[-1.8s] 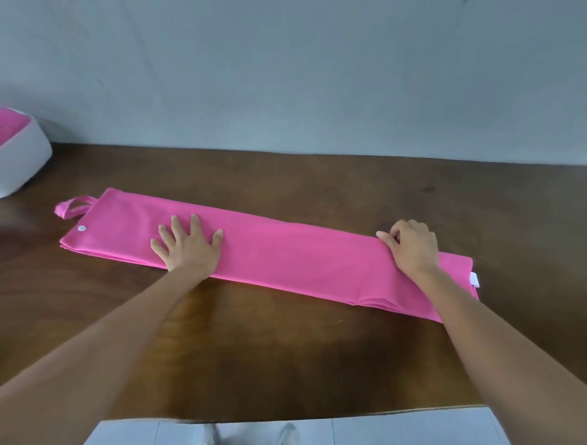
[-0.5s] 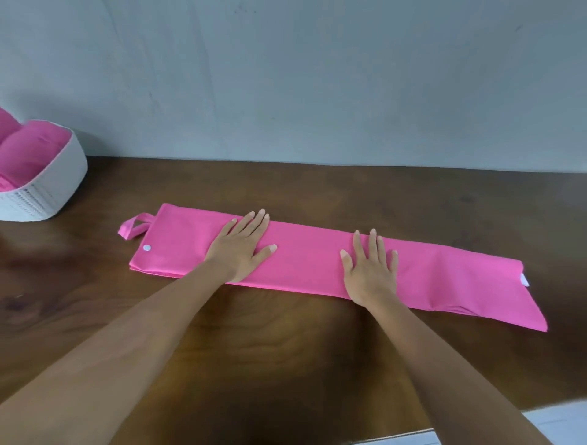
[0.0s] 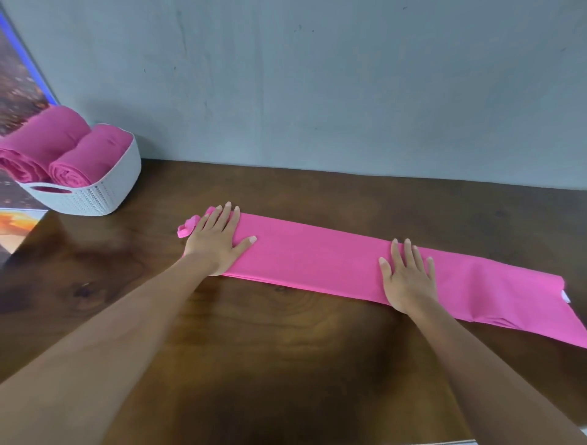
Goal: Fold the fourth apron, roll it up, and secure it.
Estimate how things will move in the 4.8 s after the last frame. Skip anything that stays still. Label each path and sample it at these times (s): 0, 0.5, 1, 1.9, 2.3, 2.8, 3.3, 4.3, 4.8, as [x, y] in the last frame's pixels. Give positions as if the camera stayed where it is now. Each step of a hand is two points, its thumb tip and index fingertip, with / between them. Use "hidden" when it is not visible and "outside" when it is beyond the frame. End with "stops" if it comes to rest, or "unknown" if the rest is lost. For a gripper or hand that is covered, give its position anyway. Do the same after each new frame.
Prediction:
pink apron: [358, 267] [358, 267] [358, 267] [358, 267] [358, 267] [358, 267] [358, 267] [376, 277] [394, 297]
left hand: [252, 234]/[236, 206] [327, 249]/[314, 222] [388, 264]/[374, 235] [395, 268]/[378, 239] [394, 283]/[369, 259] [526, 334]/[494, 315] outside/[555, 323] outside outside
right hand: [385, 257]/[398, 239] [383, 258]/[399, 241] [405, 269]/[414, 244] [529, 293]/[522, 263] [540, 297]/[527, 268] [544, 297]/[528, 268] [548, 297]/[526, 269] [580, 312]/[565, 302] outside

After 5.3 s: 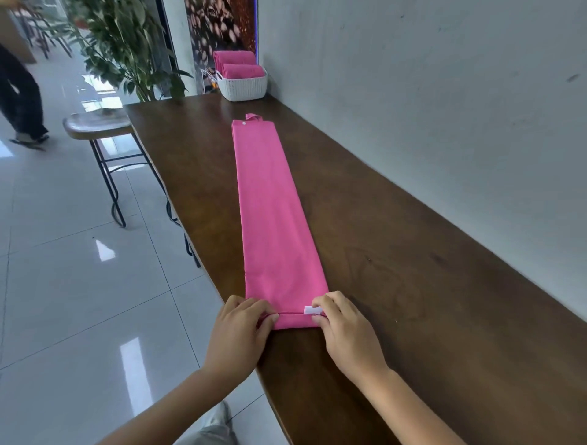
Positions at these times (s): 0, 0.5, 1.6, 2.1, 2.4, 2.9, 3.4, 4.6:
left hand: [278, 313]/[277, 319] [268, 326]/[272, 318] [271, 299]/[259, 311] [263, 300]/[259, 305] [266, 315]/[258, 302] [256, 296]/[249, 300] [253, 291]/[242, 297] [254, 278]/[245, 268]
right hand: [313, 321]/[312, 307] [316, 337]/[312, 320] [311, 295]/[327, 301] [313, 305]/[317, 306] [313, 307]/[316, 299] [309, 285]/[318, 283] [306, 292]/[308, 292] [308, 255]/[320, 261]

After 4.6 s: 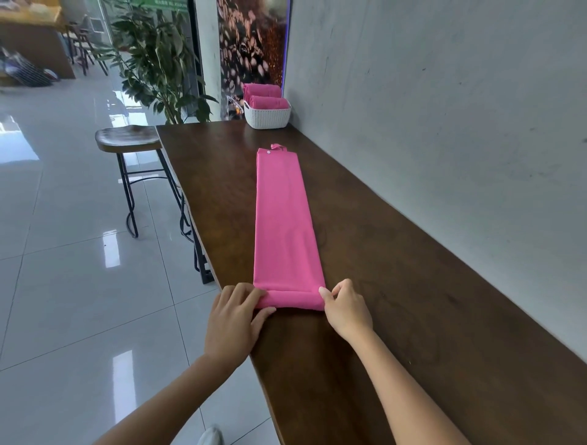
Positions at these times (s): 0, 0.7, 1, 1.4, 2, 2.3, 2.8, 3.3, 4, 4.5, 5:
pink apron: [285, 228] [282, 223] [279, 218] [276, 211] [272, 205] [269, 203] [267, 196] [254, 203] [254, 197] [260, 192] [267, 190]
left hand: [271, 305]/[262, 294] [268, 279]/[250, 282] [267, 270]/[253, 273] [267, 269]/[262, 263] [265, 249]/[248, 257] [261, 244]/[256, 244] [258, 233]/[254, 240] [238, 233]/[230, 238] [248, 244]/[243, 226] [254, 215]/[249, 214] [257, 213]/[255, 208]
right hand: [324, 286]/[335, 293] [318, 288]/[325, 286] [316, 272]/[325, 278] [315, 259]/[326, 277] [308, 256]/[313, 258] [306, 244]/[313, 258] [306, 229]/[313, 239] [272, 244]/[287, 243] [273, 217]/[285, 221] [269, 214]/[278, 219] [281, 200]/[285, 212]

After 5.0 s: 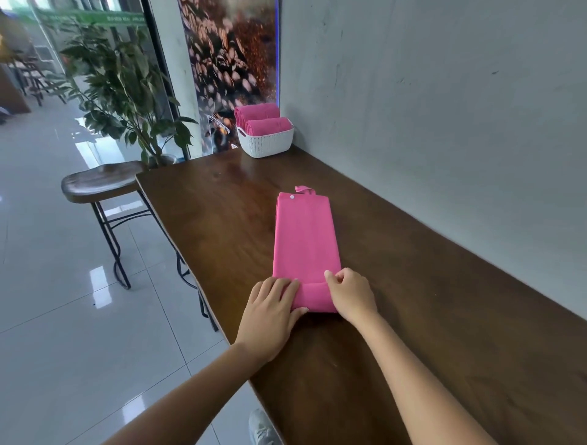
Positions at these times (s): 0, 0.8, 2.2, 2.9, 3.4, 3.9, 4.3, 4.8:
pink apron: [307, 259] [299, 293] [300, 302] [301, 293] [299, 287] [291, 310] [292, 300] [294, 289]
left hand: [307, 302]/[295, 287] [298, 315]/[287, 330] [299, 314]/[286, 328] [304, 338]/[290, 291] [299, 313]/[293, 279] [288, 308]/[275, 304] [276, 297]/[272, 293] [298, 324]/[289, 279]
right hand: [328, 269]/[333, 280] [323, 321]/[322, 311] [327, 320]/[331, 303] [322, 278]/[333, 292] [318, 302]/[326, 276] [322, 302]/[322, 287] [316, 278]/[318, 283] [310, 258]/[315, 261]

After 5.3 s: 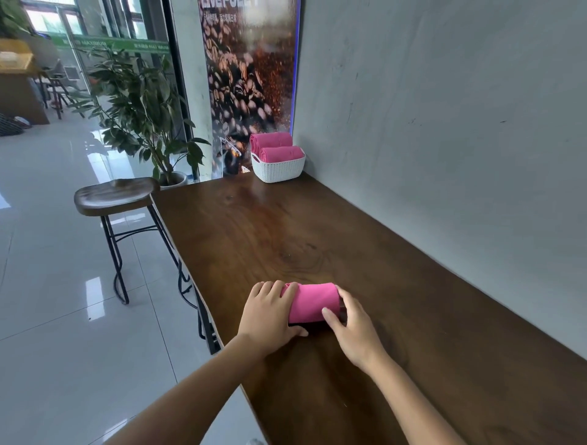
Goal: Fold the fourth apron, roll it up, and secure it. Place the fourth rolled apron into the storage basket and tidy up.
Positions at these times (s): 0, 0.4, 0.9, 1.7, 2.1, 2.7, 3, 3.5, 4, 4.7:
pink apron: [305, 303] [307, 308] [299, 348] [274, 358] [261, 369] [211, 367] [182, 371] [121, 380] [135, 327] [180, 239]
left hand: [310, 331]/[296, 286] [310, 331]/[300, 297] [301, 348]/[300, 324] [286, 317]/[275, 305] [271, 318]/[265, 308] [228, 317]/[223, 302] [204, 325]/[201, 305] [114, 315]/[168, 319] [107, 282]/[166, 274] [178, 253]/[184, 232]
right hand: [325, 306]/[335, 283] [326, 309]/[340, 282] [317, 332]/[329, 291] [303, 354]/[306, 323] [307, 367]/[300, 374] [327, 328]/[325, 304] [256, 322]/[260, 288] [130, 398]/[181, 295] [152, 297]/[178, 250] [181, 229]/[184, 213]

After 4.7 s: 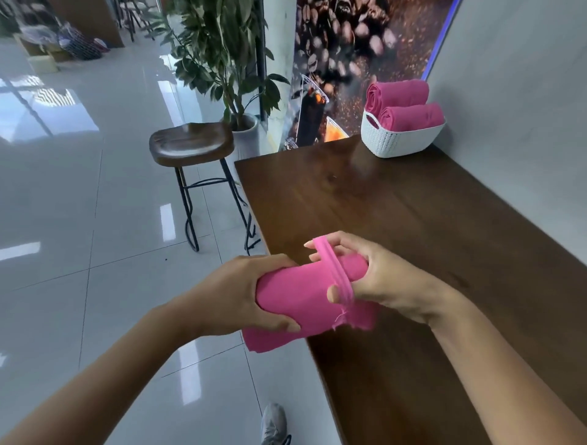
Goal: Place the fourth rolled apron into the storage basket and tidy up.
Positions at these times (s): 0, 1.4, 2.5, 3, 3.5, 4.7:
pink apron: [307, 302] [392, 94] [402, 89] stops
white basket of rolled pink aprons: [402, 131] [402, 131] [402, 131] [384, 130] [373, 140] [263, 175]
left hand: [303, 323]/[304, 273] [395, 104]/[375, 94] [405, 62]/[383, 94] [384, 82]/[391, 98] [371, 91]/[377, 118] [283, 146]/[298, 158]
right hand: [316, 296]/[309, 248] [376, 229]/[389, 215] [387, 186]/[403, 190] [405, 97]/[409, 115] [397, 119]/[397, 128] [298, 174]/[309, 175]

